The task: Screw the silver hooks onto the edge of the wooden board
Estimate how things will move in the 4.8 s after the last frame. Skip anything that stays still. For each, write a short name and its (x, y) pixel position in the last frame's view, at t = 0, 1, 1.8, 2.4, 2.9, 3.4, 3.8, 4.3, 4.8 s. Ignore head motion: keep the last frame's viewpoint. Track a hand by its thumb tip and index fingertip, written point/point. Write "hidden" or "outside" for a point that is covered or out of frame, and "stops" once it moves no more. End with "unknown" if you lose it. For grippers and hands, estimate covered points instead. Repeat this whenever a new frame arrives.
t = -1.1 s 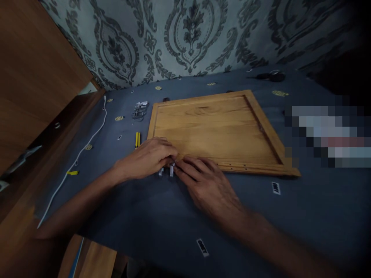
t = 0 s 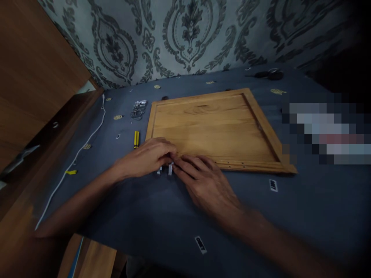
yellow and black screwdriver: (136, 141) (136, 141) (136, 141) (136, 141) (136, 141) (136, 141) (136, 143) (136, 145) (121, 126)
left hand: (168, 157)/(171, 162) (169, 158)/(172, 162) (167, 159)/(171, 162) (168, 158)/(170, 162) (169, 159)/(169, 164) (169, 159)/(170, 164) (159, 151)/(163, 155) (137, 141)/(134, 144) (127, 123)/(124, 114)

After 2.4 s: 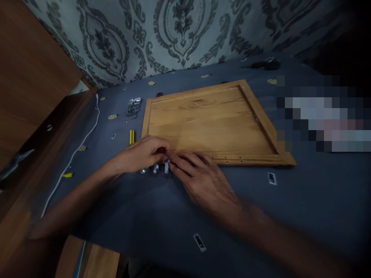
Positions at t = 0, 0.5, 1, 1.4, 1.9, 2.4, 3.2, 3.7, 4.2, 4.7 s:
yellow and black screwdriver: (132, 139) (132, 139) (132, 139) (131, 142) (131, 144) (113, 125) (144, 144) (144, 144) (143, 143) (141, 144)
left hand: (164, 156)/(166, 160) (165, 157)/(165, 162) (165, 156)/(166, 162) (153, 150)/(158, 153) (132, 140)/(129, 143) (119, 122)/(116, 113) (149, 148)/(140, 139) stops

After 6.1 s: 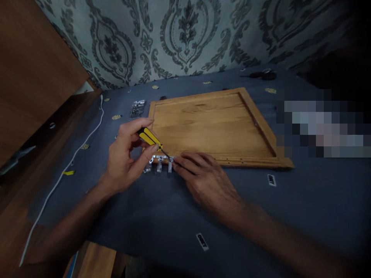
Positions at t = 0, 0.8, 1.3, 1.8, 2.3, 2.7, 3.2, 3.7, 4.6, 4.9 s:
yellow and black screwdriver: (153, 141) (161, 136) (162, 135) (160, 136) (160, 137) (159, 137) (160, 136) (166, 137) (159, 139) (159, 137)
left hand: (156, 147)/(153, 122) (161, 136)/(162, 115) (164, 135)/(168, 114) (160, 133)/(161, 113) (160, 134)/(160, 115) (158, 133)/(160, 114) (158, 132)/(159, 112) (163, 131)/(170, 115) (162, 136)/(161, 119) (160, 134)/(161, 116)

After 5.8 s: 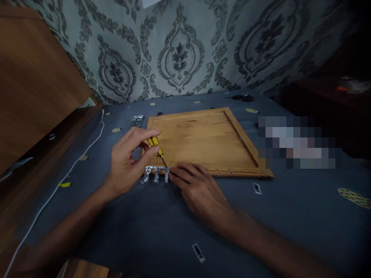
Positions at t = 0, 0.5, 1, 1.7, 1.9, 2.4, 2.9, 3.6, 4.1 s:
left hand: (159, 147)/(164, 133) (158, 146)/(162, 131) (158, 148)/(161, 133) (160, 145)/(161, 133) (157, 142)/(156, 127) (155, 144)/(155, 133) (157, 147)/(161, 135) (167, 153)/(163, 146) (156, 147)/(162, 137)

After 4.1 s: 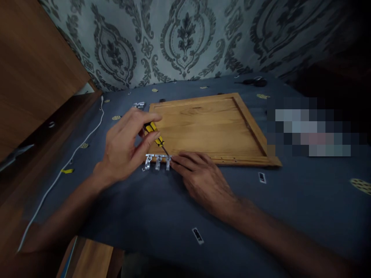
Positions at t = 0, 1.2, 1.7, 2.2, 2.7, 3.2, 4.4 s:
yellow and black screwdriver: (157, 137) (154, 138) (160, 137) (164, 137) (164, 136) (156, 129) (164, 136)
left hand: (158, 132)/(165, 121) (158, 134)/(157, 118) (160, 133)/(169, 119) (170, 134)/(176, 121) (168, 132)/(177, 121) (160, 124)/(168, 108) (170, 134)/(174, 123)

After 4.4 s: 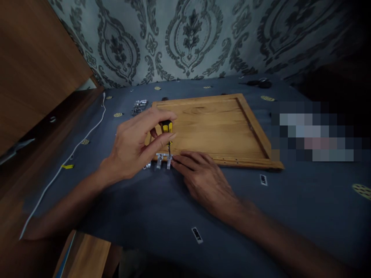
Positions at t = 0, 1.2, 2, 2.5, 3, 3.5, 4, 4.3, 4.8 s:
left hand: (174, 133)/(178, 122) (169, 131)/(178, 122) (170, 129)/(171, 123) (169, 131)/(175, 125) (173, 131)/(176, 120) (166, 125)/(171, 113) (167, 127)/(180, 115) (165, 127)/(174, 118) (167, 128)/(174, 121)

